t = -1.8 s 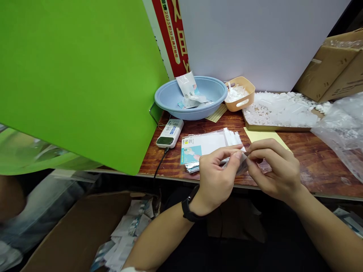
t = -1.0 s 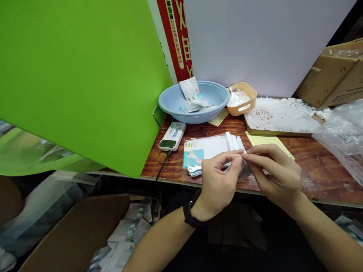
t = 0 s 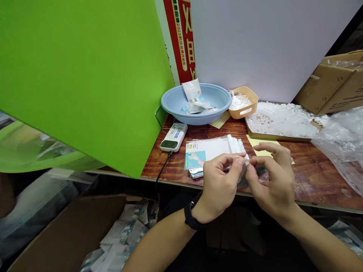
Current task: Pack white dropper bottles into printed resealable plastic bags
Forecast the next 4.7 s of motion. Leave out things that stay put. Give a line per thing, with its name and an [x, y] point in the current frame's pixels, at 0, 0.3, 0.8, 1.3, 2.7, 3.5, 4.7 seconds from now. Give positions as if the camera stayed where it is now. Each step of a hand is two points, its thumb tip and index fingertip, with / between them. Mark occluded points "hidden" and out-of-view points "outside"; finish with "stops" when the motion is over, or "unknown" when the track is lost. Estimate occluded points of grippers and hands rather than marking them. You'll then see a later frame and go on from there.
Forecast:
left hand: [243, 158]/[248, 162] [244, 157]/[248, 160] [243, 156]/[247, 160] [242, 156]/[247, 160] [232, 151]/[231, 155] [237, 155]/[235, 158] [231, 151]/[229, 156]
right hand: [249, 163]/[249, 166] [251, 165]/[251, 168] [250, 166]/[251, 169] [248, 158]/[249, 167] [238, 189]/[235, 156] [240, 196]/[238, 162] [237, 192]/[237, 159]

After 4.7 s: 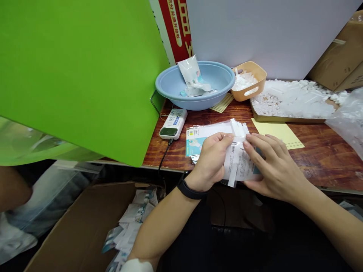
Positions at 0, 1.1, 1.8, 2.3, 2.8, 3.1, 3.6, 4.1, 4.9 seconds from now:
printed resealable plastic bag: [241, 161] [245, 156] [239, 153] [237, 154] [235, 151] [236, 150] [213, 137] [234, 150] [224, 149]
white adhesive backing strip: [234, 168] [236, 162] [228, 162] [226, 166] [225, 166] [226, 168] [241, 182] [226, 188] [217, 185]
left hand: [235, 135]/[233, 141] [239, 141]/[244, 139] [232, 141]/[236, 138] [235, 145]/[235, 139] [229, 139]/[232, 135] [227, 139]/[230, 134] [203, 127]/[205, 123] [219, 129]/[224, 141] [206, 127]/[213, 145]
right hand: [242, 178]/[242, 144] [247, 170]/[243, 151] [242, 172]/[240, 163] [241, 171]/[231, 159] [240, 168]/[235, 167] [245, 170]/[237, 173] [255, 174]/[254, 180] [238, 177]/[235, 185] [229, 184]/[224, 183]

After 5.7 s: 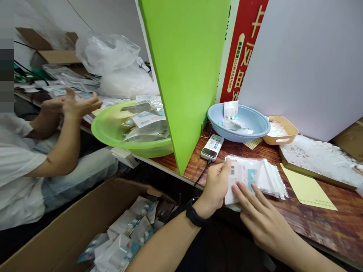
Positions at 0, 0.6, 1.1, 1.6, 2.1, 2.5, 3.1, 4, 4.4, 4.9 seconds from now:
printed resealable plastic bag: [243, 180] [223, 165] [234, 156] [249, 149] [273, 154] [276, 156] [286, 162] [297, 200] [297, 203] [301, 206]
left hand: [232, 155]/[237, 169] [222, 156]/[220, 153] [223, 146]/[227, 146] [233, 144]/[244, 144] [252, 151]/[262, 152] [253, 150]/[258, 149] [281, 183]/[305, 178] [302, 192]/[296, 179] [305, 190]/[297, 182] [308, 189]/[302, 185]
right hand: [246, 216]/[240, 217] [257, 119]/[254, 120] [276, 128]/[279, 128] [258, 165]/[252, 157] [268, 171]/[264, 161] [282, 177]/[273, 164] [309, 168]/[287, 169] [299, 185]/[305, 192] [304, 186]/[307, 193] [309, 186]/[314, 195]

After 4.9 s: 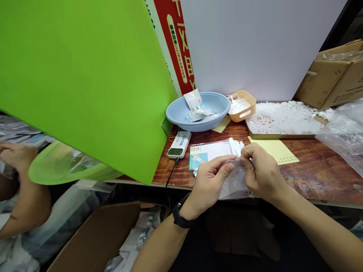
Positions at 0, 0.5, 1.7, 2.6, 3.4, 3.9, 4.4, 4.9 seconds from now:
printed resealable plastic bag: [235, 180] [233, 186] [224, 170] [219, 156] [213, 154] [209, 109] [205, 111] [205, 111]
left hand: [235, 163]/[239, 158] [232, 166]/[240, 162] [212, 147]/[216, 156] [200, 138]/[210, 137] [209, 145]/[207, 138] [185, 141]/[184, 139] [202, 151]/[196, 142] [224, 150]/[222, 143]
right hand: [244, 158]/[245, 165] [241, 160]/[242, 166] [234, 152]/[234, 160] [222, 178]/[220, 179] [220, 168]/[218, 171] [203, 117]/[203, 128] [270, 120]/[275, 117] [272, 122]/[278, 120]

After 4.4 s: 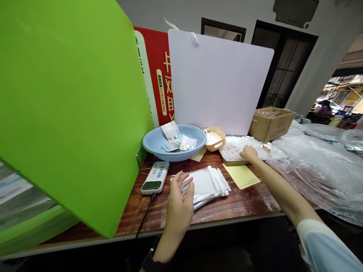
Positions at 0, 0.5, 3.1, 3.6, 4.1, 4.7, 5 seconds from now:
bunch of white dropper bottles: hidden hidden [208, 189] [210, 185] [213, 182] [222, 178] [217, 178]
left hand: [192, 181]/[184, 173] [210, 178]/[207, 172] [220, 195]/[217, 187] unknown
right hand: [238, 151]/[241, 149] [240, 153]/[243, 151] [227, 156]/[228, 156] unknown

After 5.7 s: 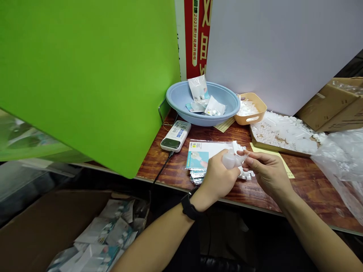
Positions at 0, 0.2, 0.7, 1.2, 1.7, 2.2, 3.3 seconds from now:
bunch of white dropper bottles: [233, 159] [234, 159] [237, 164] [233, 156] [243, 163] [247, 165] [254, 173]
small white bottle cap: hidden hidden hidden hidden [264, 156] [255, 161] hidden
left hand: [239, 169]/[239, 163] [242, 170]/[242, 162] [245, 174]/[243, 169] [230, 164]/[230, 161] [234, 167]/[238, 163] [233, 166]/[239, 165] [244, 167]/[243, 168]
right hand: [244, 159]/[244, 157] [248, 158]/[245, 156] [249, 166]/[249, 163] [262, 151]/[260, 154] [267, 150]/[261, 153] [256, 156]/[250, 154] [260, 166]/[258, 176]

